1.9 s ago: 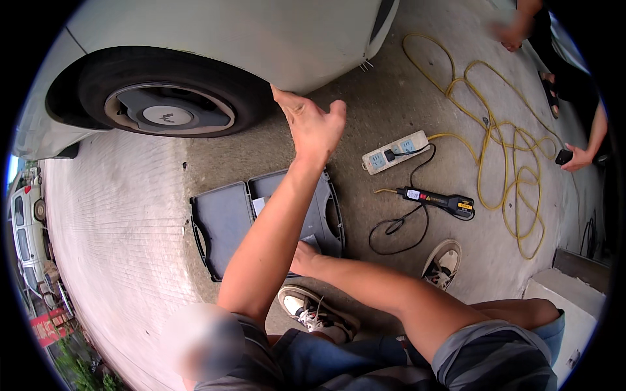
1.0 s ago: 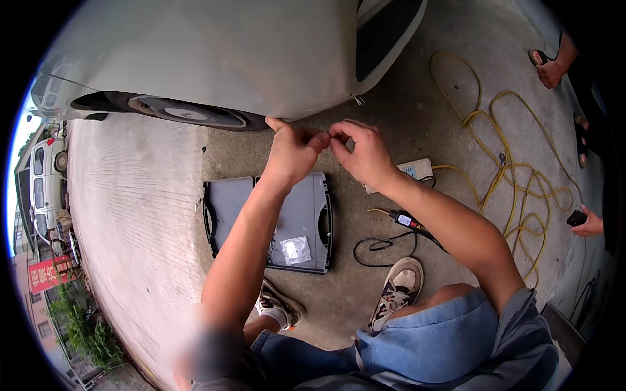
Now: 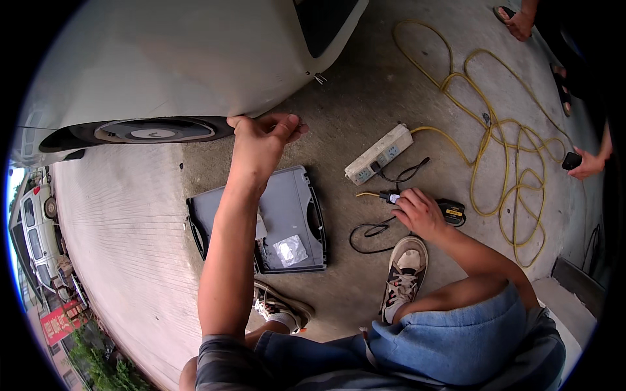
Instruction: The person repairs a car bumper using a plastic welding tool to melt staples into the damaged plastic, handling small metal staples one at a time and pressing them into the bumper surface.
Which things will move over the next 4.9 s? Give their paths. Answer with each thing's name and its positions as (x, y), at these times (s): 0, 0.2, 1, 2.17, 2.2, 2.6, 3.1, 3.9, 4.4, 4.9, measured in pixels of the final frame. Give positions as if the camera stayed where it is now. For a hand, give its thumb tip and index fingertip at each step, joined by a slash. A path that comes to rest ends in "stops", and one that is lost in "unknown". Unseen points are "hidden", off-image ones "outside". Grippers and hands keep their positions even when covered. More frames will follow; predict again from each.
black plastic welding gun with brass prongs: (421, 203) (419, 203) (383, 163) (370, 160) (370, 160) (366, 160) (383, 174) (423, 206) (359, 202) (367, 186)
small metal staple: (301, 122) (300, 123) (292, 127) (289, 136) (289, 136) (287, 138) (320, 114) (371, 98) (320, 106) (322, 89)
left hand: (295, 116)/(267, 119) (291, 115)/(263, 115) (285, 119)/(263, 108) (286, 129)/(261, 110) (285, 130)/(261, 111) (285, 133)/(261, 113) (288, 123)/(256, 112) (278, 101)/(239, 97) (286, 97)/(239, 87) (283, 97)/(237, 90)
right hand: (395, 216)/(398, 202) (402, 208)/(405, 192) (370, 158)/(370, 167) (358, 157)/(364, 168) (358, 156)/(364, 168) (354, 158)/(363, 169) (366, 155)/(368, 173) (388, 176)/(386, 182) (344, 183)/(329, 187) (347, 169)/(335, 174)

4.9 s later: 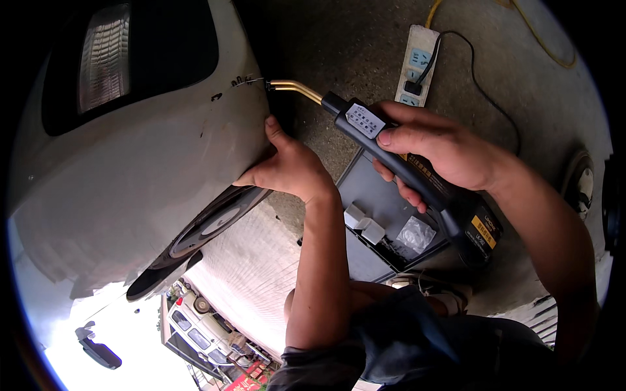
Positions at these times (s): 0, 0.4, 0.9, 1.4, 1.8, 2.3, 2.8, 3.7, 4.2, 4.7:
black plastic welding gun with brass prongs: (401, 158) (397, 157) (389, 158) (387, 161) (383, 162) stops
right hand: (382, 136)/(379, 150) (376, 140)/(367, 138) (368, 138)/(365, 144) (364, 143)/(363, 146) (361, 144)/(363, 148) (361, 143)/(363, 147) (359, 145)/(361, 146) (350, 165)/(344, 133) (355, 172)/(340, 126) (357, 169)/(340, 126)

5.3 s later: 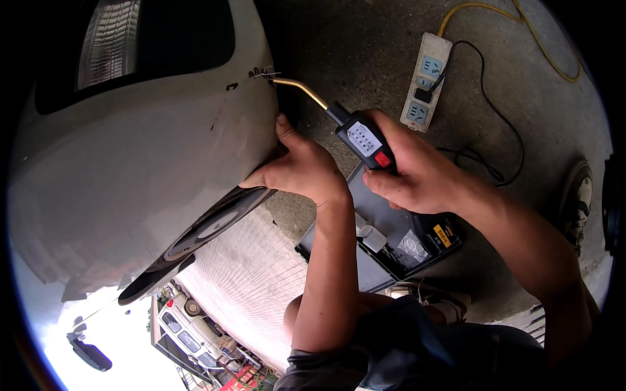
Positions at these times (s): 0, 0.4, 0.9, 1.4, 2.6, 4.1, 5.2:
right hand: (370, 176)/(353, 128) (369, 174)/(352, 127) (370, 173)/(353, 126) (372, 177)/(362, 136) (377, 175)/(364, 134) (375, 170)/(360, 130) (377, 166)/(372, 132)

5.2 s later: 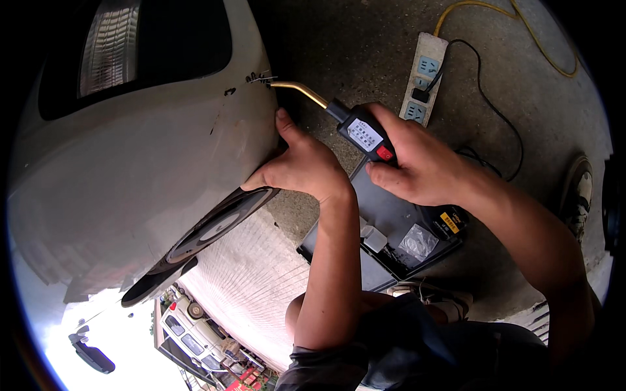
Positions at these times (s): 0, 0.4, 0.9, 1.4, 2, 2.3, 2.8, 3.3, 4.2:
black plastic welding gun with brass prongs: (392, 163) (392, 163) (386, 168) (383, 170) (392, 161) (394, 160) (404, 170) (416, 173) (518, 171)
left hand: (279, 110)/(249, 151) (278, 109)/(249, 150) (278, 110)/(248, 152) (278, 110)/(250, 151) (279, 107)/(249, 150) (280, 111)/(246, 153) (279, 110)/(248, 150) (282, 110)/(240, 154) (376, 228)/(369, 221)
right hand: (375, 166)/(370, 133) (374, 166)/(366, 126) (368, 172)/(354, 130) (364, 174)/(350, 130) (370, 166)/(353, 120) (372, 172)/(354, 126) (383, 182)/(373, 150) (394, 182)/(386, 150) (505, 188)/(487, 157)

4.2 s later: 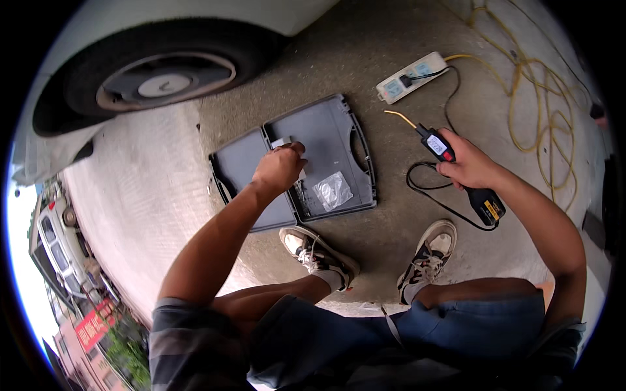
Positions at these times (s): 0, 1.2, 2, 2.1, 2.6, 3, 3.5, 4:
black plastic welding gun with brass prongs: (454, 164) (434, 200) (470, 186) (472, 186) (474, 186) (477, 190) (479, 193) (474, 202)
small metal staple: hidden hidden (379, 110) (394, 111) (411, 120) (417, 136) (421, 141) (420, 161)
left hand: (302, 161)/(299, 153) (308, 201)/(300, 199) (371, 116)/(378, 116) (383, 109)/(392, 112) (410, 130)/(408, 119) (410, 137)/(414, 123) (414, 144)/(422, 135) (416, 173)/(423, 154)
right hand: (439, 169)/(433, 145) (428, 203)/(420, 174) (459, 198)/(442, 173) (463, 199)/(446, 176) (463, 199)/(447, 163) (468, 207)/(446, 179) (473, 207)/(445, 187) (466, 217)/(442, 201)

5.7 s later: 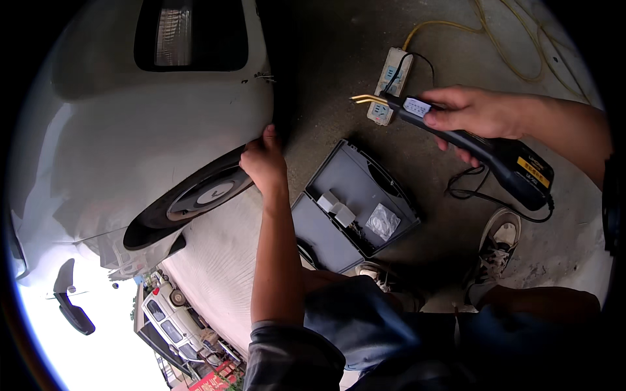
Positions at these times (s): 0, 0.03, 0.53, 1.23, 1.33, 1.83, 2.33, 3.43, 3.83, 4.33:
black plastic welding gun with brass prongs: (462, 137) (442, 129) (370, 147) (365, 136) (364, 137) (360, 137) (357, 138) (351, 145) stops
small metal staple: (351, 100) (335, 86) (282, 92) (276, 86) (274, 85) (272, 83) stops
right hand: (417, 112)/(412, 116) (406, 108)/(404, 114) (351, 124)/(352, 138) (343, 117)/(341, 127) (345, 119)/(334, 124) (340, 120)/(331, 120) (339, 119)/(337, 129) (332, 129)/(319, 116) stops

